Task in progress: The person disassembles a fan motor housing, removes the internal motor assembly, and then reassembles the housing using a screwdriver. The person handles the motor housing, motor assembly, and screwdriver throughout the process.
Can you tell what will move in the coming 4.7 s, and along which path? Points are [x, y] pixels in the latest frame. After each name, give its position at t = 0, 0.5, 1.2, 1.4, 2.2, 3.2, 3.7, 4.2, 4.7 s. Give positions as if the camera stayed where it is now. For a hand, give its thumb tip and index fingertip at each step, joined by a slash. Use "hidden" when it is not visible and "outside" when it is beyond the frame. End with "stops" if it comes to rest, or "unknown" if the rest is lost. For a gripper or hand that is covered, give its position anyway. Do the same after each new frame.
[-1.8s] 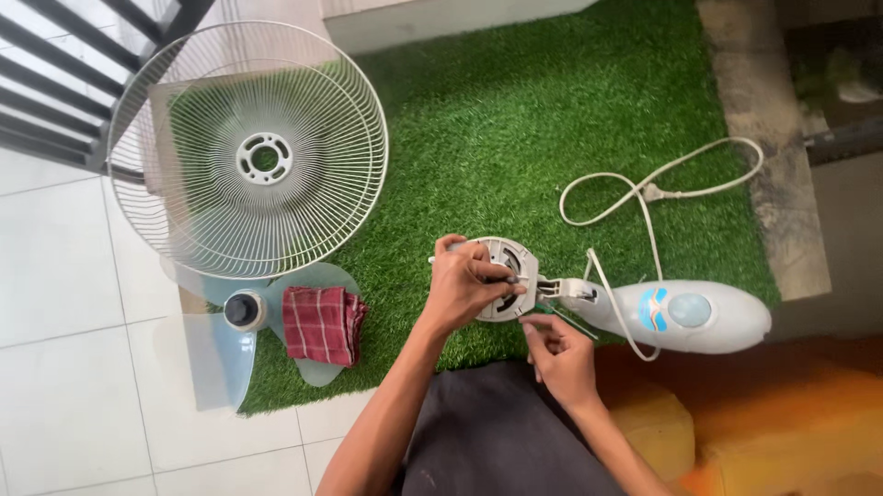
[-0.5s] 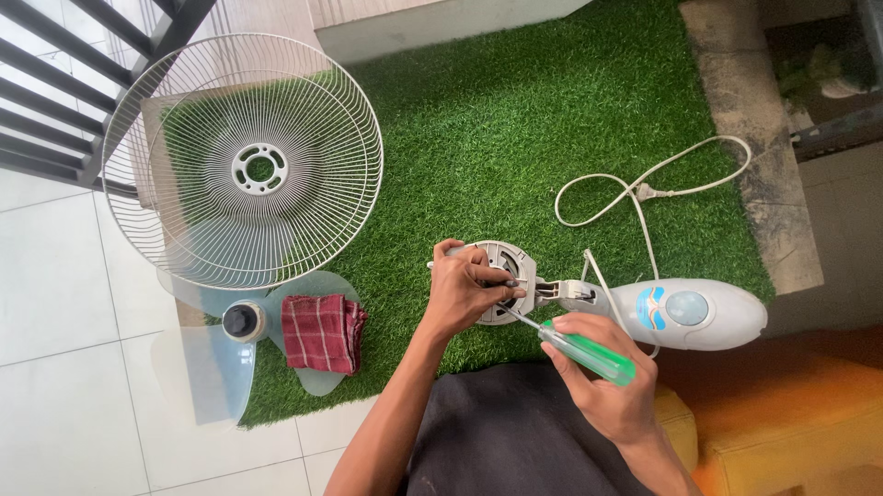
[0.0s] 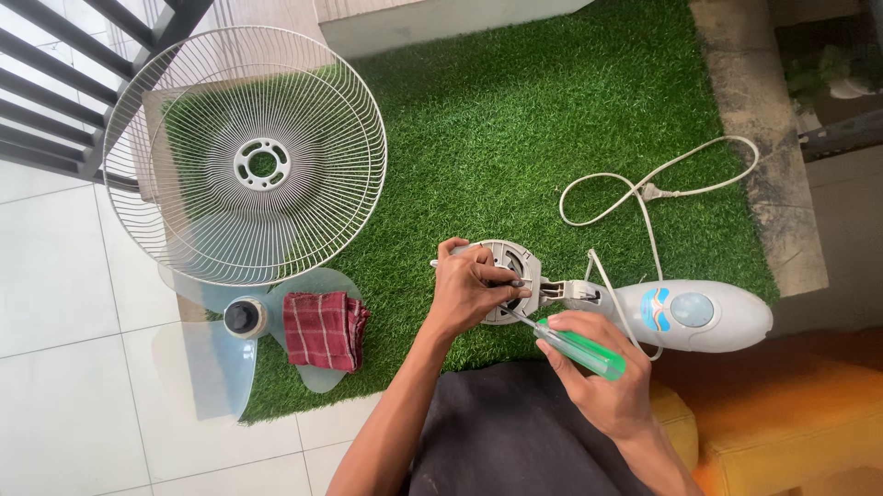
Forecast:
green-handled screwdriver: [568, 344] [549, 325] [554, 317] [553, 327] stops
right hand: [542, 341]/[554, 322] [522, 328]/[538, 303] [557, 340]/[572, 303] [560, 343]/[577, 313] [546, 350]/[558, 324] [545, 352]/[549, 322] [541, 350]/[549, 321] [550, 345]/[556, 317] [551, 343]/[551, 313]

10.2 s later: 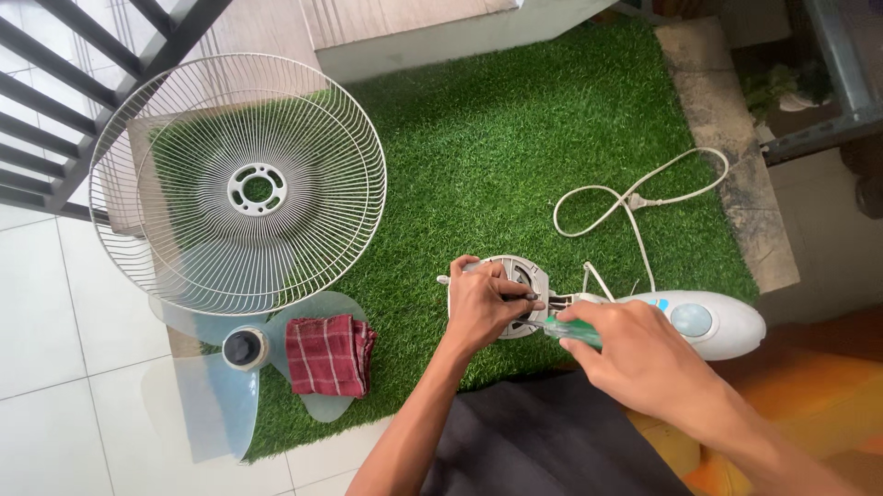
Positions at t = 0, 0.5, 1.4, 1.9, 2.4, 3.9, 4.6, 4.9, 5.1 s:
white fan motor housing with stand: [516, 296] [510, 300] [519, 295] [516, 303] [510, 308] [511, 313] [515, 308] stops
green-handled screwdriver: [563, 328] [631, 333] [534, 215] [538, 214] [549, 214] [547, 251] [580, 254] stops
left hand: [542, 309]/[528, 295] [523, 309]/[520, 296] [535, 321]/[519, 296] [528, 309]/[518, 295] [527, 317]/[524, 308] [462, 294]/[456, 275] [536, 318]/[490, 281] [555, 304]/[496, 269] [524, 292]/[482, 273]
right hand: [560, 345]/[561, 316] [648, 359]/[639, 316] [533, 233]/[542, 223] [538, 233]/[545, 230] [543, 235]/[547, 235] [535, 275]/[535, 277] [555, 292]/[557, 286] [550, 290]/[555, 283] [550, 286]/[554, 281]

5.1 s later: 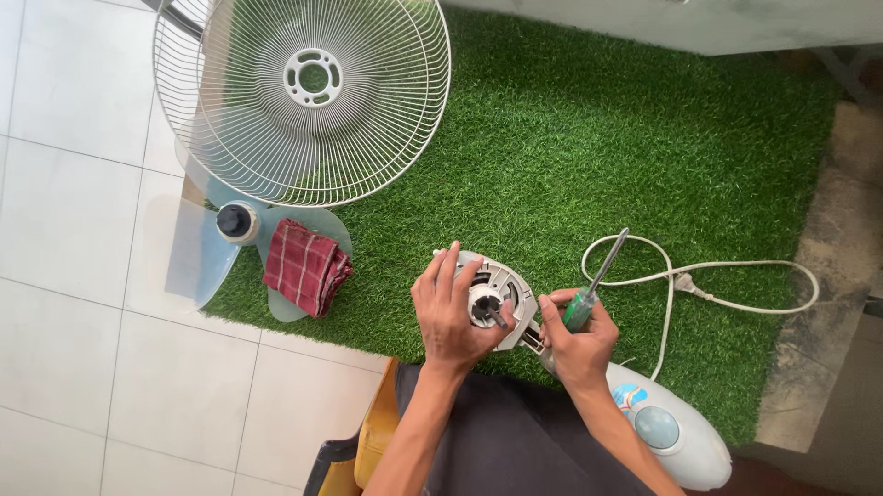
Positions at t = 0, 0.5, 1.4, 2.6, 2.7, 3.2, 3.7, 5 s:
white fan motor housing with stand: [491, 303] [493, 302] [491, 308] [479, 314] [480, 311] [471, 285] [458, 270] [493, 297]
green-handled screwdriver: [588, 295] [584, 297] [595, 285] [555, 321] [553, 311] [560, 254] [558, 260] [618, 322]
left hand: [505, 298]/[473, 258] [501, 293]/[481, 263] [504, 354]/[499, 328] [488, 378]/[462, 320] [493, 371]/[472, 327] [472, 291]/[461, 280] [430, 255]/[436, 250] [524, 331]/[482, 288]
right hand: [543, 304]/[551, 301] [541, 305]/[549, 301] [550, 299]/[557, 298] [528, 329]/[529, 323] [526, 323]/[526, 316] [529, 278]/[528, 269] [529, 277]/[532, 269] [572, 314]/[572, 309]

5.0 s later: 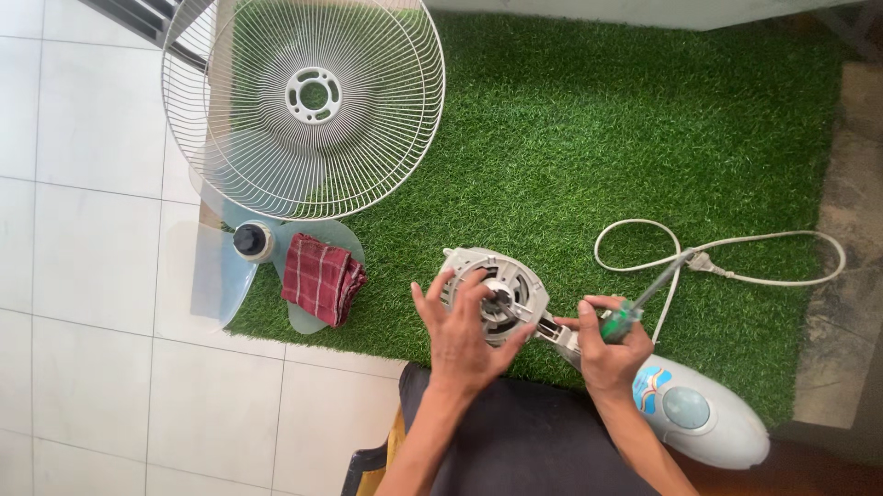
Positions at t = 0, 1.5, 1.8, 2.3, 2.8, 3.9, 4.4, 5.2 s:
green-handled screwdriver: [633, 310] [621, 316] [620, 314] [620, 308] [615, 308] [586, 271] [552, 275] [579, 275]
left hand: [534, 327]/[487, 288] [514, 290]/[491, 262] [517, 296]/[488, 271] [495, 308]/[480, 261] [484, 272]/[487, 252] [489, 248]/[481, 253] [488, 249]/[480, 254] [516, 290]/[484, 250]
right hand: [584, 306]/[584, 301] [574, 308]/[575, 307] [574, 308]/[574, 306] [576, 309]/[578, 305] [572, 311]/[575, 306] [543, 290]/[536, 281] [522, 306]/[521, 298] [542, 300]/[537, 291]

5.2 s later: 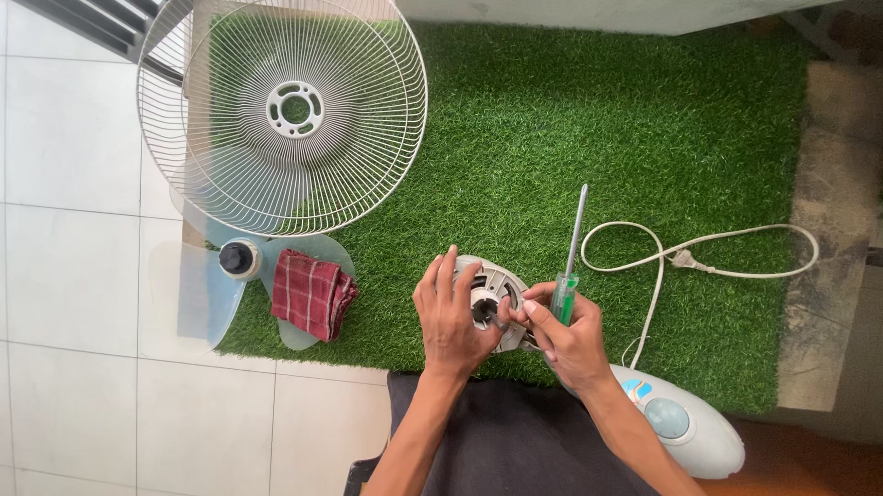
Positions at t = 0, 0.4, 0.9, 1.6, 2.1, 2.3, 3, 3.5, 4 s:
green-handled screwdriver: [567, 280] [565, 281] [595, 263] [551, 272] [574, 263] [602, 272] [570, 273] [556, 291] [698, 307]
left hand: [507, 298]/[474, 260] [495, 289]/[476, 263] [517, 307]/[472, 260] [491, 289]/[474, 278] [516, 307]/[473, 266] [503, 293]/[471, 267] [497, 290]/[473, 268] [494, 292]/[473, 268] [496, 296]/[483, 271]
right hand: [533, 306]/[527, 297] [528, 306]/[526, 298] [556, 287]/[554, 280] [528, 306]/[526, 298] [537, 291]/[535, 283] [564, 294]/[564, 289] [557, 307]/[560, 303] [555, 319]/[551, 323] [678, 331]/[671, 344]

